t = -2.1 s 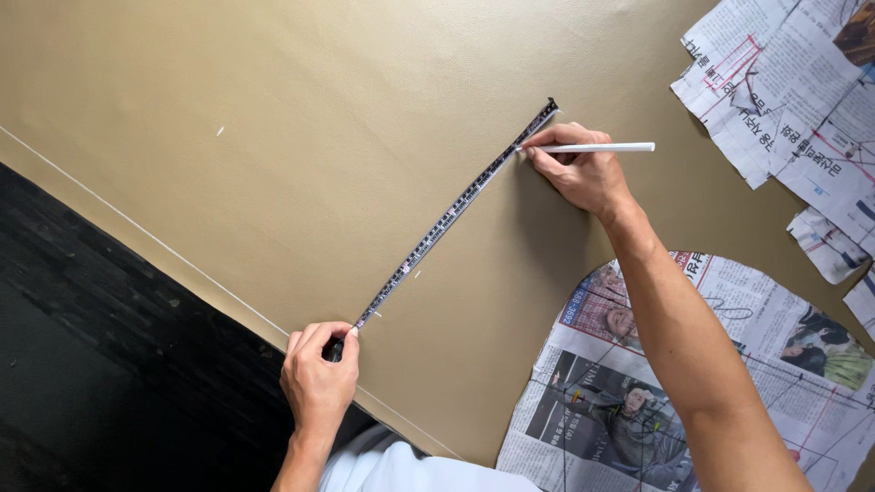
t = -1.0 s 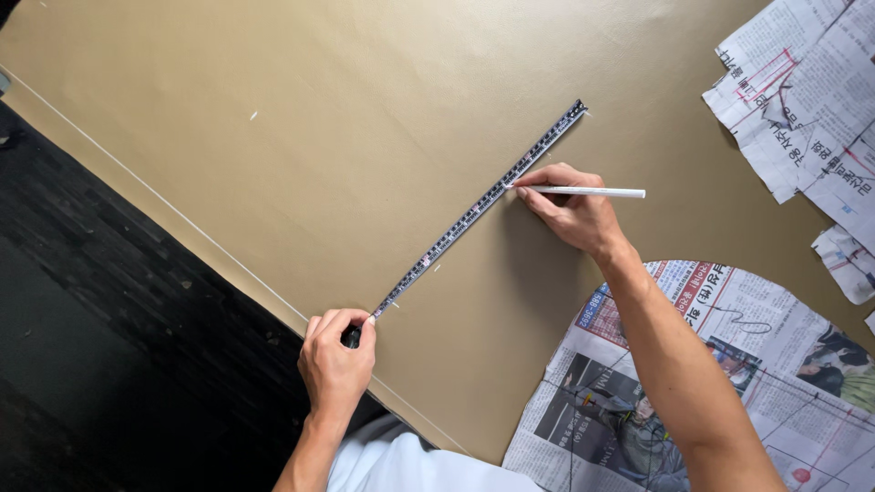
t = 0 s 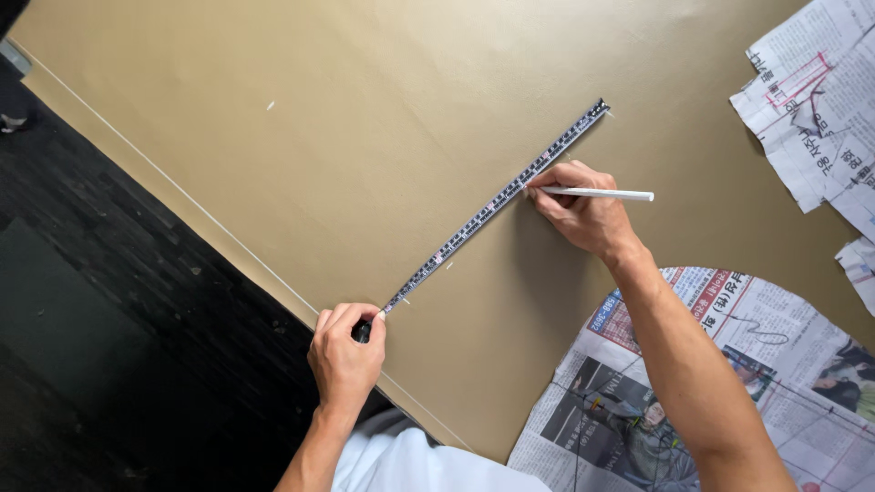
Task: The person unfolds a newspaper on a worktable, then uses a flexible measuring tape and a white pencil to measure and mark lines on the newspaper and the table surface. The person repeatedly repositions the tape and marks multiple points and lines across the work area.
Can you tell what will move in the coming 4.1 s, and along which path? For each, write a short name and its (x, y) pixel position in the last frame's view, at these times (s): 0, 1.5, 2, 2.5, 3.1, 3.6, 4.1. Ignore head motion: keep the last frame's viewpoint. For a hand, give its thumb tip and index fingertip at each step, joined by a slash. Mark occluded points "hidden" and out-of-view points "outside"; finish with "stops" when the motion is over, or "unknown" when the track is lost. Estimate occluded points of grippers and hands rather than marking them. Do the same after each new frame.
black and silver measuring tape: (483, 217) (486, 207) (487, 213) (484, 214) (485, 214) outside outside
white pencil: (591, 193) (552, 231) (512, 271) (507, 273) (519, 261) (630, 278) (540, 195)
left hand: (380, 314)/(376, 315) (381, 317)/(375, 319) (384, 318)/(378, 320) (381, 320)/(377, 323) (387, 320)/(381, 324) (114, 147)/(107, 145) (104, 87)/(101, 88)
right hand: (535, 192)/(532, 182) (499, 231)/(497, 227) (467, 273)/(459, 266) (463, 278)/(454, 271) (468, 271)/(462, 262) (573, 253)/(567, 244) (484, 173)/(483, 161)

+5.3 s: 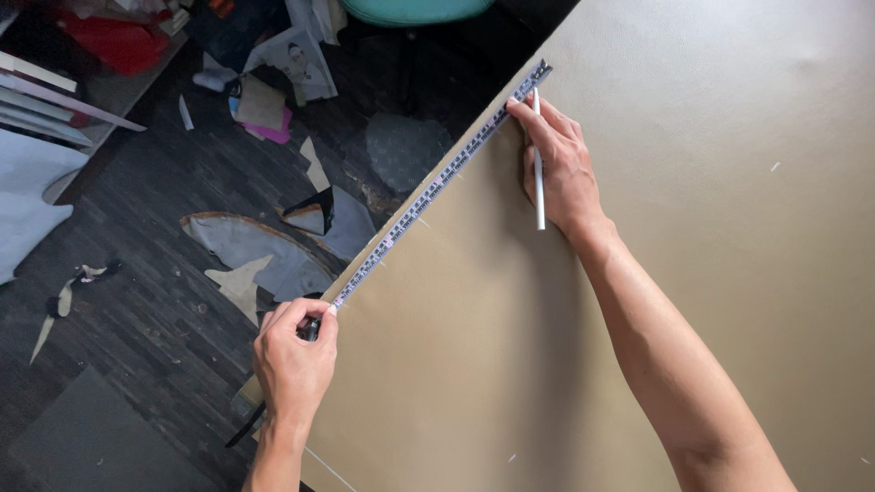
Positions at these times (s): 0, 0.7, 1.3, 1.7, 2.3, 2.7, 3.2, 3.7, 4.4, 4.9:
black and silver measuring tape: (429, 195) (431, 192) (430, 190) (425, 190) (428, 188) (433, 187) (430, 188) (445, 205) (661, 450) (686, 438)
white pencil: (539, 159) (542, 158) (546, 157) (648, 54) (656, 58) (668, 66) (665, 53) (803, 313) outside (816, 434)
left hand: (332, 311)/(326, 312) (332, 306)/(326, 307) (328, 306)/(321, 304) (321, 310)/(314, 305) (322, 306)/(314, 301) (325, 304)/(318, 299) (328, 306)/(321, 301) (350, 320)/(343, 318) outside outside
right hand: (536, 143)/(512, 106) (540, 142)/(515, 105) (547, 142)/(524, 99) (591, 45)/(587, 42) (592, 57)/(592, 57) (601, 55)/(601, 58) (603, 57)/(604, 61) (761, 270)/(745, 258) (832, 466)/(835, 453) (810, 417)/(810, 398)

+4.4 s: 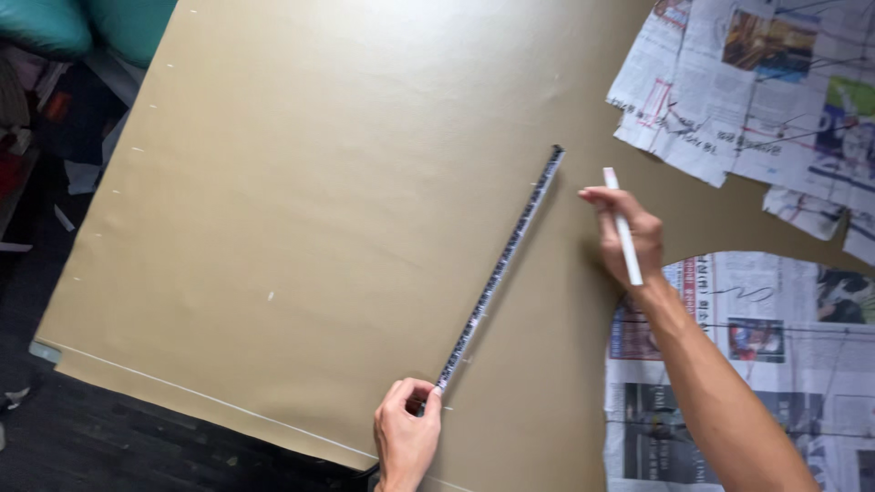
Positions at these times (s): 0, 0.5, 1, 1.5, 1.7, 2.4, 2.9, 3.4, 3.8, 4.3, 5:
black and silver measuring tape: (494, 280) (511, 259) (507, 258) (504, 256) (503, 256) (497, 253) stops
white pencil: (622, 225) (591, 189) (582, 186) (579, 188) (578, 187) (616, 138) (596, 148) (564, 163) (621, 124) (612, 115) (613, 110)
left hand: (435, 392)/(430, 393) (466, 378)/(463, 383) (466, 376)/(462, 379) (463, 376)/(459, 379) (463, 375)/(459, 378) (460, 374)/(458, 378) stops
right hand: (600, 202)/(593, 191) (584, 181)/(559, 164) (577, 182)/(555, 161) (568, 180)/(549, 163) (565, 178)/(549, 162) (578, 123)/(565, 113) (563, 133)/(561, 114) (526, 176)/(544, 129) (575, 116)/(570, 106) (567, 122)/(565, 120) (573, 121)/(572, 123)

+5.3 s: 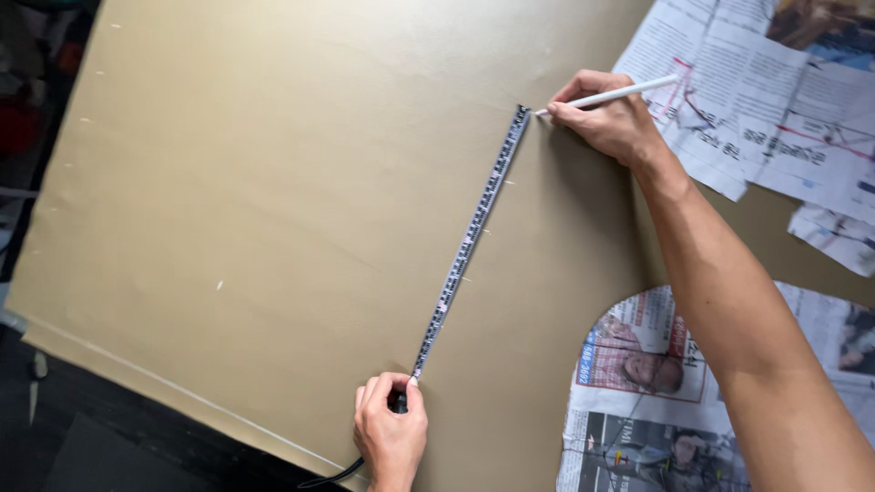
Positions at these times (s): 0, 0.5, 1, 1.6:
black and silver measuring tape: (463, 254) (458, 256) (515, 242) (405, 272)
white pencil: (607, 96) (705, 270) (762, 453) (686, 350)
rounded newspaper pattern piece: (727, 410) (727, 410) (745, 372) (625, 302)
left hand: (412, 382)/(409, 387) (419, 385)/(412, 388) (441, 386)/(437, 388) (388, 423)/(386, 426)
right hand: (557, 109)/(560, 110) (676, 236)/(653, 220) (738, 421)/(762, 393) (663, 329)/(678, 298)

